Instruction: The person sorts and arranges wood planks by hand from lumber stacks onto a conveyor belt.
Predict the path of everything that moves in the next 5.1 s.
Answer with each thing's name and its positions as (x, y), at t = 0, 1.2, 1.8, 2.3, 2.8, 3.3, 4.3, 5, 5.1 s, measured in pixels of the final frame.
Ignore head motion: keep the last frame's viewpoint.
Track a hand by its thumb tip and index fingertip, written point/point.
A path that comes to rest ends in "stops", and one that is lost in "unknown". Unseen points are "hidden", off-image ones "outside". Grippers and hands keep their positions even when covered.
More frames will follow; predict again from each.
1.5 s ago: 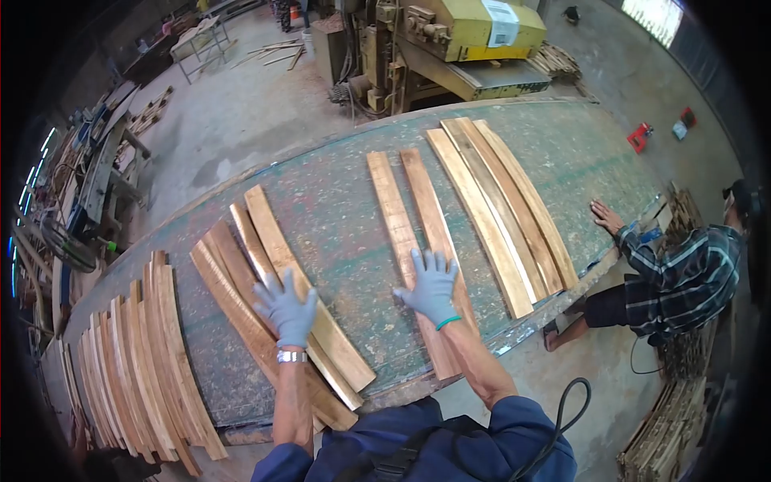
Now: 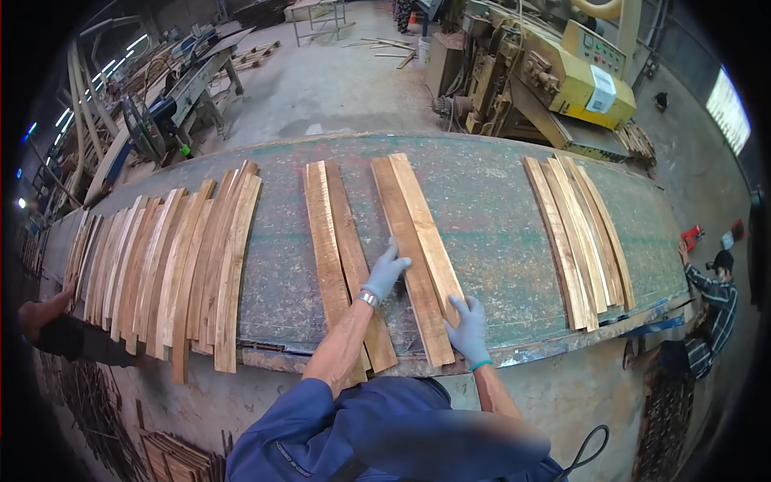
pale wood plank: (430, 239) (458, 243) (552, 240) (574, 231) stops
brown wood plank: (410, 255) (440, 247) (537, 236) (561, 231) stops
dark brown wood plank: (355, 265) (416, 250) (521, 233) (543, 232) stops
orange-brown wood plank: (329, 265) (380, 251) (500, 229) (522, 231) stops
left hand: (406, 261)/(394, 239) (369, 244)/(360, 229) (400, 294)/(395, 268) (380, 340)/(390, 320) outside outside unknown
right hand: (443, 321)/(452, 298) (358, 307)/(370, 272) (495, 266)/(509, 247) (451, 384)/(466, 371) outside outside outside outside outside

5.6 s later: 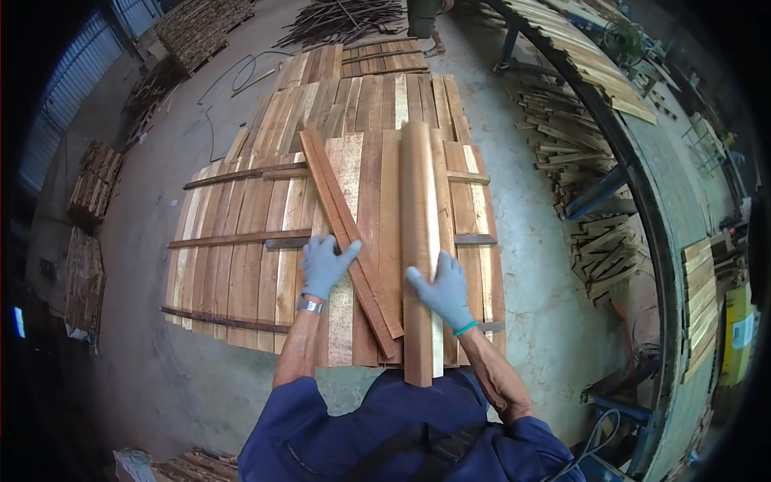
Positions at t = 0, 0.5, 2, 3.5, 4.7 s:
bundle of wood planks: (385, 247) (384, 251) (403, 245) (668, 175) (661, 184)
left hand: (356, 250)/(332, 243) (318, 245)/(322, 248) (398, 255)/(408, 249) (684, 180)/(680, 185) (656, 153)/(661, 148)
right hand: (416, 271)/(441, 255) (438, 252)/(440, 261) (495, 271)/(457, 272) (696, 191)/(688, 187) (677, 192)/(687, 197)

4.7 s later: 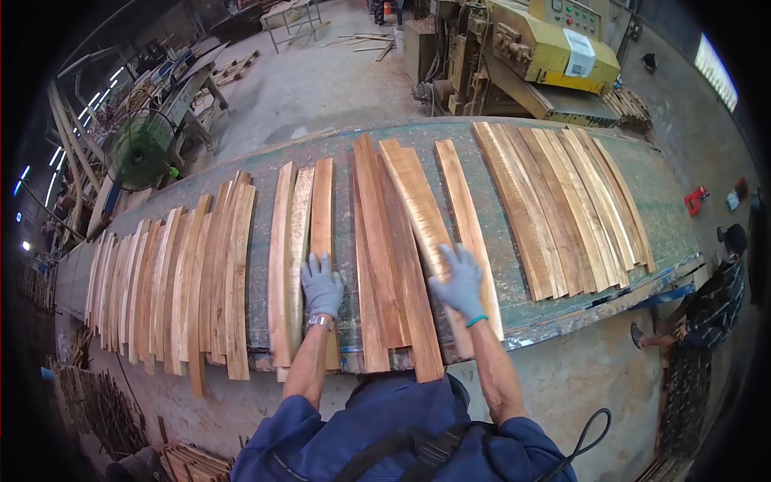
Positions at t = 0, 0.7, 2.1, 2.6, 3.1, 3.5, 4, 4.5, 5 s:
bundle of wood planks: (385, 253) (383, 260) (386, 253) (374, 252) (370, 252) (372, 249) (386, 245) (395, 240) (395, 240)
light tan wood plank: (239, 280) (239, 280) (239, 280) (239, 280) (239, 280) (239, 280) (239, 280) (269, 268) (303, 248)
reddish-brown wood plank: hidden hidden hidden hidden (215, 271) (215, 271) (215, 271) (250, 261) (274, 246)
left hand: (333, 275)/(323, 252) (335, 270)/(320, 250) (336, 293)/(324, 273) (309, 293)/(281, 277) (281, 303)/(260, 284) (281, 297)/(267, 278) (300, 284)/(297, 266) (264, 285)/(261, 285) (294, 273)/(288, 248)
right hand: (432, 280)/(444, 244) (452, 271)/(474, 246) (350, 311)/(348, 285) (309, 310)/(307, 281) (301, 334)/(307, 290) (314, 293)/(316, 264) (306, 326)/(305, 303) (264, 359)/(256, 334) (279, 350)/(274, 325)

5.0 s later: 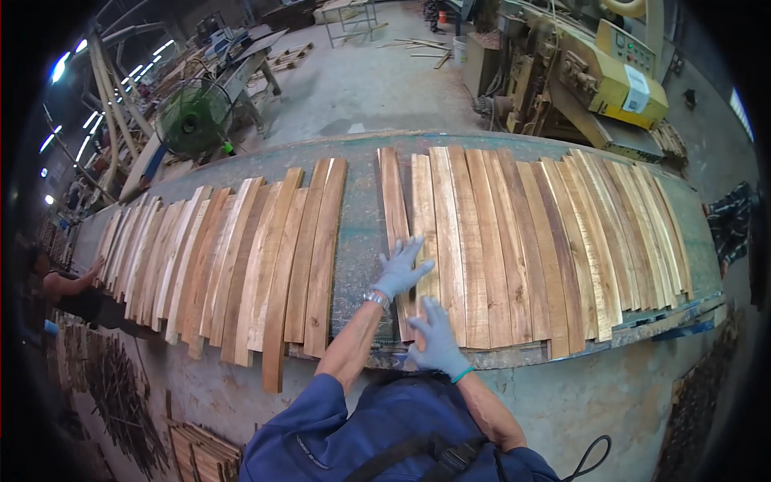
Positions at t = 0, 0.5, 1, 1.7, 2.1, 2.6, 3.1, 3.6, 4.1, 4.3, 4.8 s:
light tan wood plank: (424, 241) (425, 238) (429, 236) (440, 239) (440, 239) (440, 239) (440, 239) (440, 239) (440, 239) (440, 239) hidden
reddish-brown wood plank: (395, 235) (400, 237) (396, 246) (409, 250) (413, 249) (413, 249) (413, 249) (413, 249) (413, 249) (413, 249) hidden
left hand: (432, 265)/(420, 239) (410, 256)/(399, 233) (407, 253)/(403, 230) (435, 302)/(434, 270) (457, 476)/(475, 464) outside outside outside outside outside outside
right hand: (411, 345)/(409, 317) (412, 338)/(421, 310) (411, 336)/(426, 318) (406, 430)/(420, 422) (408, 475)/(420, 468) outside outside outside outside outside outside

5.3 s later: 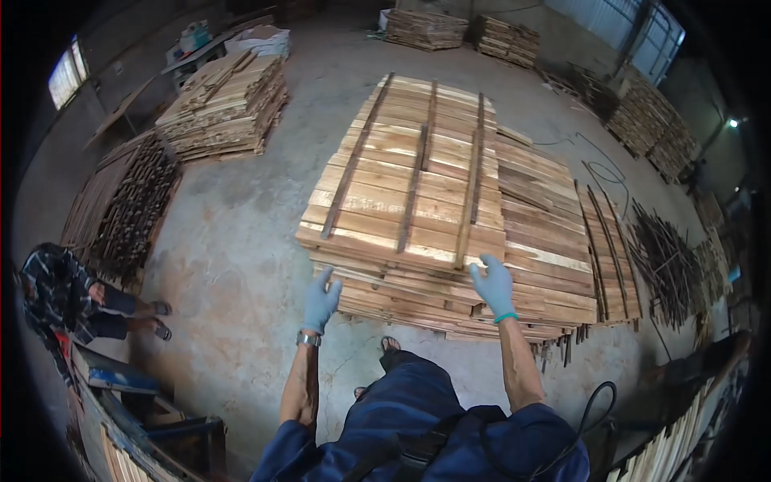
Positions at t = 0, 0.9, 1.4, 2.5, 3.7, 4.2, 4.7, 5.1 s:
dark spacer stick: (355, 151) (402, 122) (390, 125) (490, 196) (642, 253) (602, 252) hidden hidden
dark spacer stick: (412, 187) (412, 187) (382, 164) (483, 223) (629, 259) (594, 256) hidden hidden
brown spacer stick: (430, 124) (430, 124) (430, 124) (490, 212) (629, 259) (599, 257) hidden hidden
brown spacer stick: (473, 175) (484, 132) (466, 124) (501, 206) (636, 258) (601, 257) hidden hidden
left hand: (339, 283)/(330, 269) (395, 209)/(384, 208) (375, 227)/(356, 217) (510, 302)/(495, 310) (626, 265)/(628, 276) (605, 298)/(600, 296) (490, 335)/(486, 336) (430, 302)/(424, 299)
right hand: (469, 267)/(480, 259) (470, 184)/(490, 171) (442, 161)/(448, 166) (498, 291)/(482, 290) (628, 320)/(631, 309) (584, 321)/(585, 320) (597, 295)/(596, 292) (469, 310)/(461, 299)

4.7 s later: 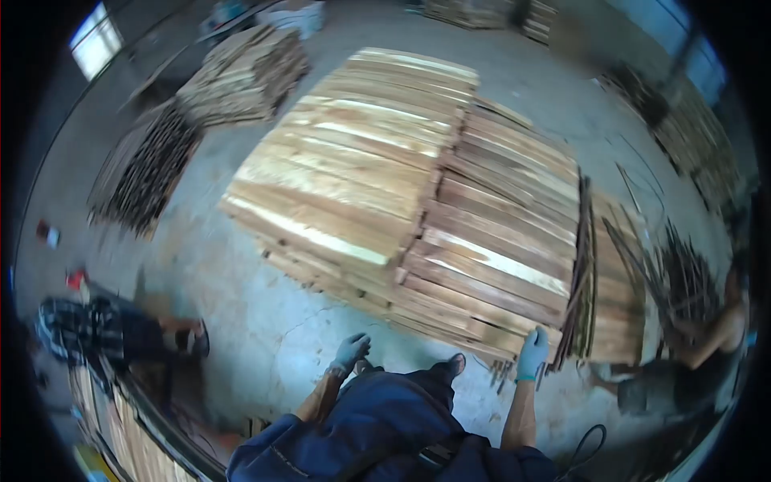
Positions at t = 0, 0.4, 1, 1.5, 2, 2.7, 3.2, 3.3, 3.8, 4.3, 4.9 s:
pale-edged reddish plank: (304, 235) (304, 235) (325, 255) (294, 237) (283, 237) (285, 230) (282, 213) (284, 214) (277, 190) (320, 181) (329, 177)
brown wood plank: hidden hidden (397, 103) (397, 103) (397, 103) (381, 97) (347, 96) (344, 94) (340, 99) (341, 101) (328, 119)
left hand: (368, 336)/(370, 336) (293, 282)/(298, 279) (234, 196)/(230, 192) (233, 199)/(241, 194) (268, 123)/(275, 126) (320, 87)/(324, 94) (285, 114)/(284, 121) (281, 109)/(278, 112) (340, 96)/(349, 107) (332, 102)/(344, 98) (330, 109)/(346, 110)
right hand: (534, 331)/(537, 327) (313, 300)/(311, 287) (261, 262)/(269, 263) (265, 216)/(270, 230) (271, 219)/(267, 228) (277, 224)/(288, 232) (281, 202)/(287, 215) (282, 203)/(287, 216) (272, 173)/(280, 187) (295, 166)/(294, 202) (288, 164)/(292, 199)

